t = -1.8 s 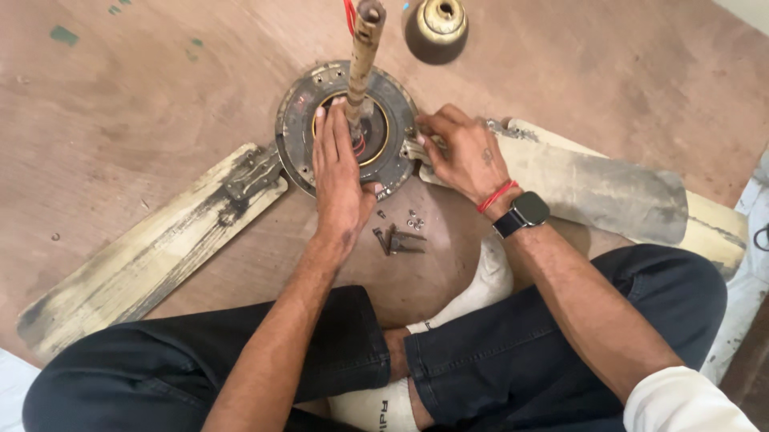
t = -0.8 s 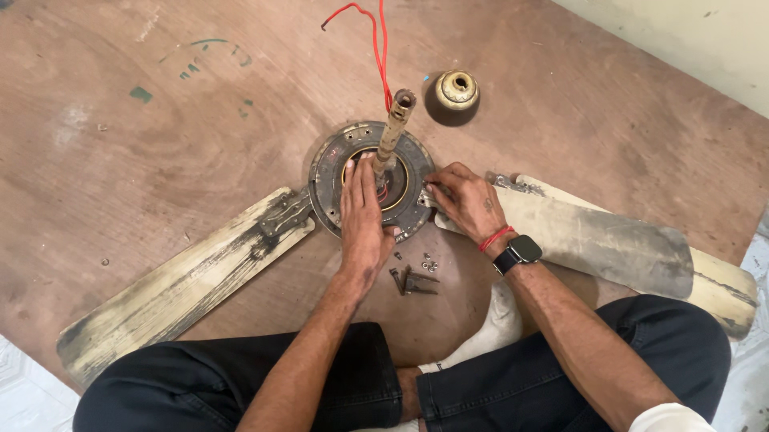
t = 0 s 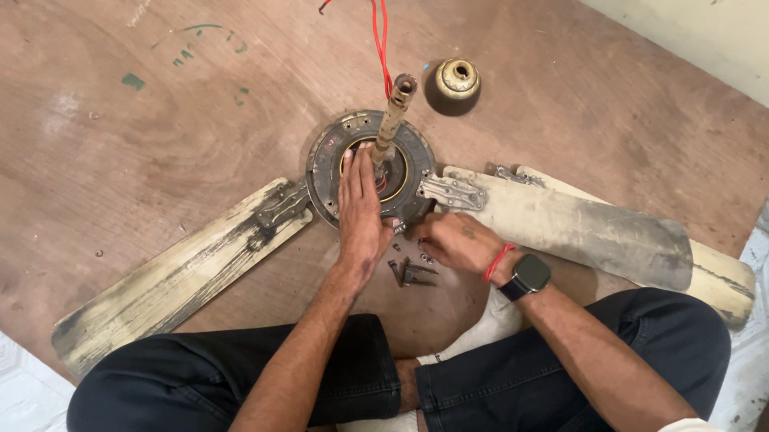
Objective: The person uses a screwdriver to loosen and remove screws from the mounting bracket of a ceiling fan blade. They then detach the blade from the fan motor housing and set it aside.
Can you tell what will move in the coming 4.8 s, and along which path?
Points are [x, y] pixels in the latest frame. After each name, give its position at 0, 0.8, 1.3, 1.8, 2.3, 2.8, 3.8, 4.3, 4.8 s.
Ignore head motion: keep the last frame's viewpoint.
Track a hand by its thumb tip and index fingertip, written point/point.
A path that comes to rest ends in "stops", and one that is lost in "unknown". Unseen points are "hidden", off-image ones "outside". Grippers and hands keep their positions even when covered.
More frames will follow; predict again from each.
cream and grey fan blade with bracket: [562, 224] [562, 224] [575, 235] [617, 245] [636, 257] stops
fan downrod with red wires: [392, 120] [392, 120] [392, 120] [392, 120] [392, 120] [403, 151] [420, 145] [421, 141] [423, 138]
left hand: [393, 222]/[363, 148] [392, 221]/[363, 145] [393, 229]/[366, 154] [394, 238]/[367, 162] [392, 207]/[370, 154] [391, 166]/[402, 143] [397, 164]/[397, 146] [394, 166]/[402, 137] [402, 163]/[387, 150]
right hand: [426, 249]/[413, 238] [421, 249]/[417, 240] [437, 213]/[444, 181] [467, 198]/[480, 171] [450, 266]/[445, 241] [443, 271]/[442, 241] [443, 251]/[446, 223] stops

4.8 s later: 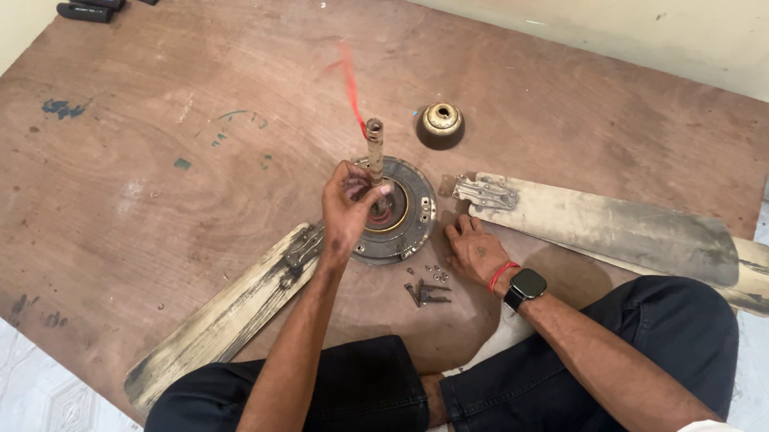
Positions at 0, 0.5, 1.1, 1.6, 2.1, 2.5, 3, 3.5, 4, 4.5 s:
left hand: [387, 188]/[371, 179] [376, 193]/[377, 174] [380, 195]/[376, 166] [380, 192]/[373, 178] [377, 190]/[375, 164] [383, 189]/[371, 177] [379, 191]/[379, 170] [383, 193]/[376, 168] [382, 192]/[373, 178] [378, 190]/[376, 173]

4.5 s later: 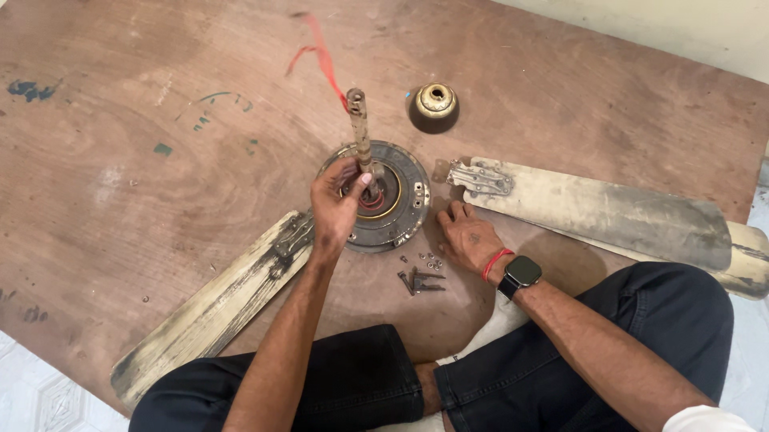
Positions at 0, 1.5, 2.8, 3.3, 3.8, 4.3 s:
red-handled screwdriver: hidden [479, 172] [441, 196] stops
cream and grey fan blade with bracket: [592, 210] [585, 201] [550, 205] stops
fan downrod with red wires: [362, 136] [362, 156] stops
left hand: [371, 176]/[369, 157] [403, 258]/[413, 223] [404, 244]/[412, 215] stops
right hand: [443, 248]/[444, 220] [461, 191]/[469, 165] [428, 213]/[432, 189] stops

